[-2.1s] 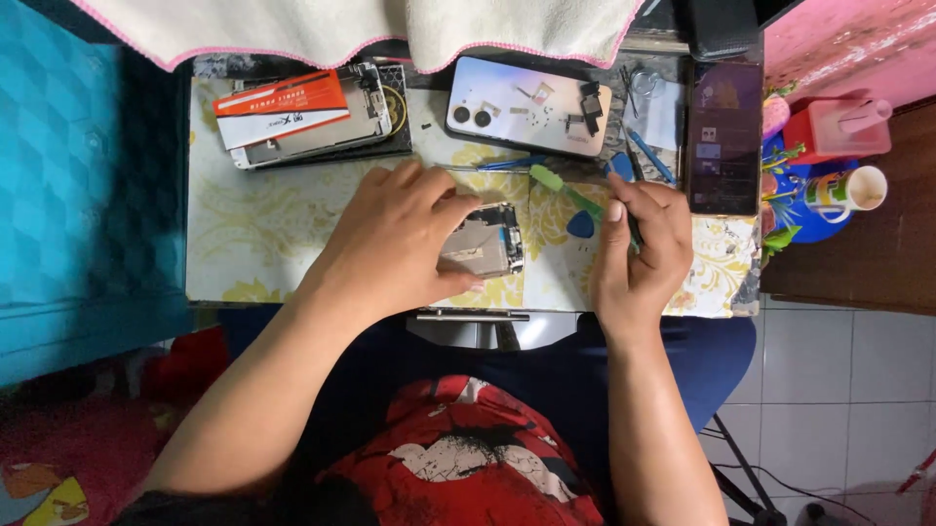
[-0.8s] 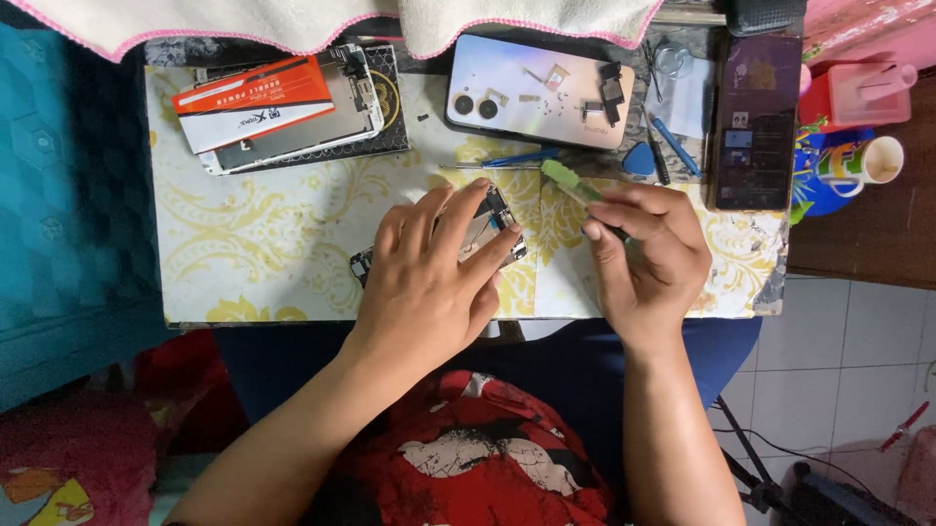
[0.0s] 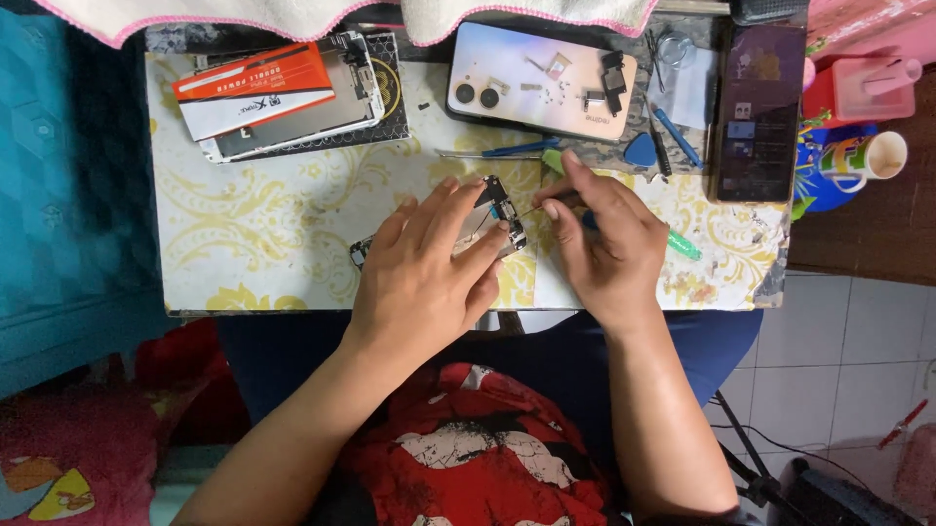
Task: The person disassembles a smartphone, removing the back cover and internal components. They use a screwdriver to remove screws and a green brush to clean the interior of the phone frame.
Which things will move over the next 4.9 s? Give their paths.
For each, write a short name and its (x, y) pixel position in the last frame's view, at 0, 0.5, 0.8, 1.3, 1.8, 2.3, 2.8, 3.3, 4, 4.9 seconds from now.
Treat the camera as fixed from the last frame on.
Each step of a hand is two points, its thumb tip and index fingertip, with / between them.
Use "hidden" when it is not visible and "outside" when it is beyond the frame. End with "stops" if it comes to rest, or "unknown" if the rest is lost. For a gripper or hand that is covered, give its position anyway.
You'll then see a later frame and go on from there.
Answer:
opened smartphone frame: (440, 235) (440, 235) (440, 234) (442, 235) (443, 234) (443, 235) (444, 233) (464, 231) stops
black precision screwdriver: (582, 197) (568, 203) (558, 203) (558, 211) (557, 217) (566, 214) hidden hidden hidden hidden
left hand: (494, 261)/(499, 233) (493, 262)/(498, 233) (493, 261)/(498, 235) (493, 262)/(497, 236) (493, 264)/(492, 244) (495, 267)/(503, 241) (497, 265)/(509, 238) (540, 138)/(550, 83) (522, 134)/(535, 88) (536, 145)/(541, 103)
right hand: (551, 204)/(569, 159) (542, 209)/(553, 167) (537, 220)/(554, 172) (535, 220)/(550, 216) (543, 223)/(551, 226) (530, 212)/(542, 212) (579, 214)/(576, 195) (583, 207)/(581, 194) (575, 215)/(588, 210) (592, 215)/(601, 213)

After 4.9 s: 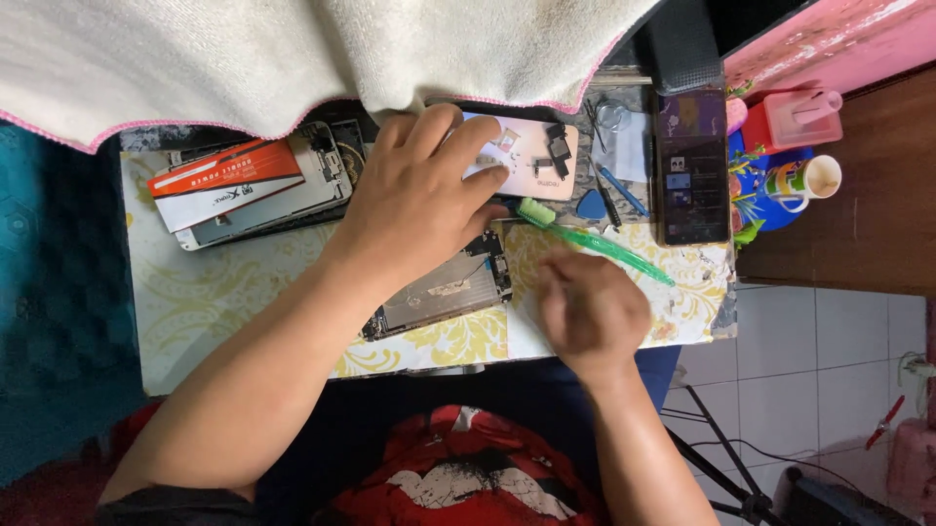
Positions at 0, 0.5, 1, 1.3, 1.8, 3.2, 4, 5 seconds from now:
black precision screwdriver: hidden (601, 180) (595, 204) (592, 208) (591, 207) (553, 231) (540, 240) (528, 250)
left hand: (492, 208)/(492, 173) (528, 189)/(513, 180) (534, 200)/(522, 193) (536, 199)/(524, 194) (534, 200)/(524, 192) (463, 216)/(454, 223) (444, 214)/(442, 236) (454, 226)/(443, 237)
right hand: (548, 270)/(556, 268) (611, 188)/(653, 164) (581, 209)/(653, 193) (578, 214)/(649, 201) (578, 212)/(648, 199) (539, 246)/(575, 217) (526, 252)/(557, 227) (523, 258)/(529, 240)

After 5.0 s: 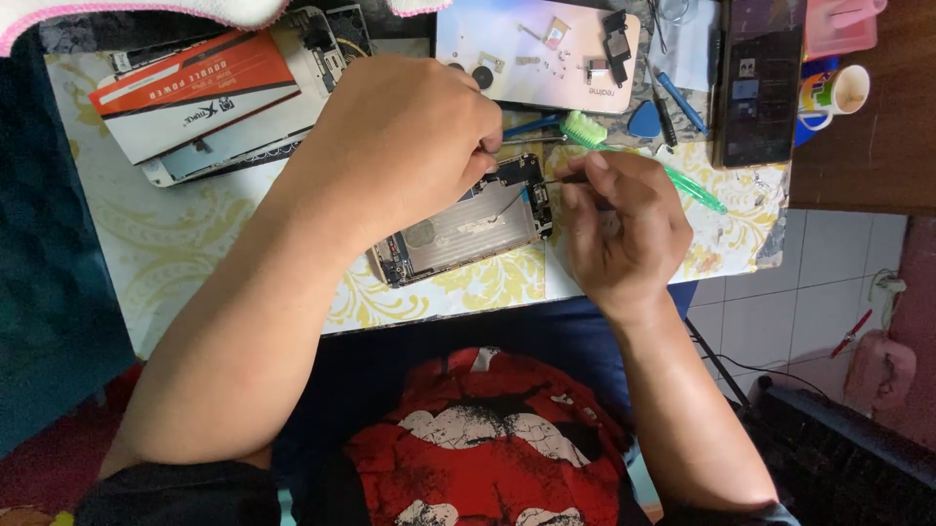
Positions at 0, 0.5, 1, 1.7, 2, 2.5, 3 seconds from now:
black precision screwdriver: (588, 178) (588, 178) (586, 183) (635, 190) (611, 175) (593, 180) (606, 177)
left hand: (486, 151)/(472, 165) (482, 151)/(447, 162) (473, 148)/(465, 172) (513, 162)/(503, 152) (501, 151)/(501, 155) (502, 161)/(497, 157) (544, 180)/(534, 164)
right hand: (578, 189)/(592, 166) (567, 190)/(581, 176) (550, 183)/(629, 200) (630, 197)/(641, 189) (608, 185)/(626, 163) (587, 190)/(607, 176) (626, 186)/(646, 173)

